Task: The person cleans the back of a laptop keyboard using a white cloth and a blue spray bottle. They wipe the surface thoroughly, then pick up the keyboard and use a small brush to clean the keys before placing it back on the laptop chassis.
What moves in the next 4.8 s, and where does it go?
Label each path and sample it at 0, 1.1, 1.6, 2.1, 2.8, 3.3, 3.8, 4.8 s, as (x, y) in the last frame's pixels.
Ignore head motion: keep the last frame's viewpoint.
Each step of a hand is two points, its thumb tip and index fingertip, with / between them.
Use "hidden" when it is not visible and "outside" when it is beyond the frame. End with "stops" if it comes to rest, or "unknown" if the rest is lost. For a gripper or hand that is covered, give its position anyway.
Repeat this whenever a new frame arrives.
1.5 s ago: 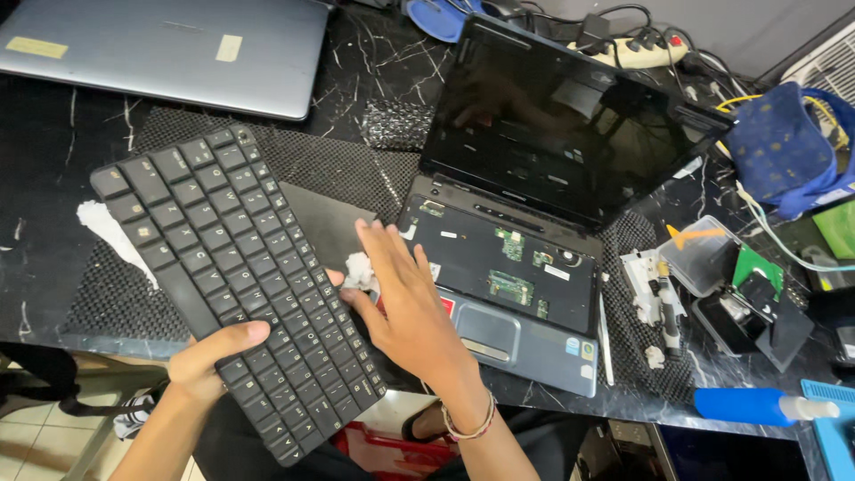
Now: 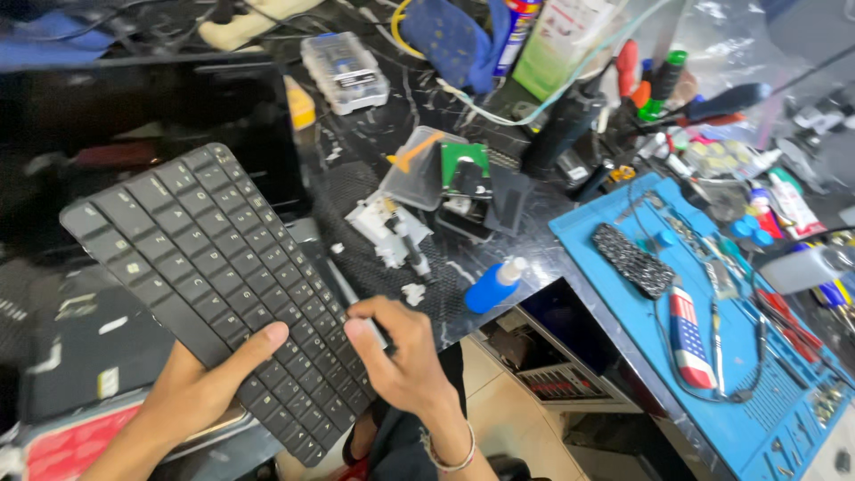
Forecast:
black laptop keyboard: (224, 297) (352, 272) (276, 290) (349, 280) (200, 314) (205, 318) outside outside
left hand: (275, 339)/(272, 307) (346, 340)/(359, 282) (280, 352)/(290, 308) (281, 367)/(298, 291) (153, 280)/(169, 244) (175, 321)/(158, 277) (51, 475)/outside (183, 369)/(146, 329)
right hand: (354, 327)/(348, 330) (428, 319)/(422, 344) (373, 326)/(373, 348) (399, 321)/(347, 336) (332, 345)/(298, 351) (299, 390)/(294, 338) outside/(85, 394) (277, 344)/(273, 316)

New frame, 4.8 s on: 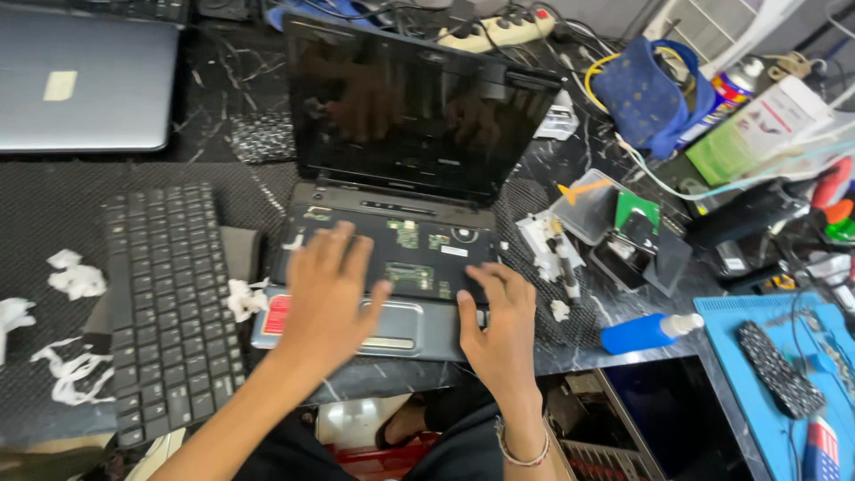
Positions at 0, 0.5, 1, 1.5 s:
left hand: (387, 290)/(369, 248) (365, 269)/(315, 226) (340, 236)/(327, 224) (325, 247)/(308, 208)
right hand: (467, 301)/(469, 278) (486, 298)/(494, 271) (514, 262)/(508, 236) (513, 266)/(530, 223)

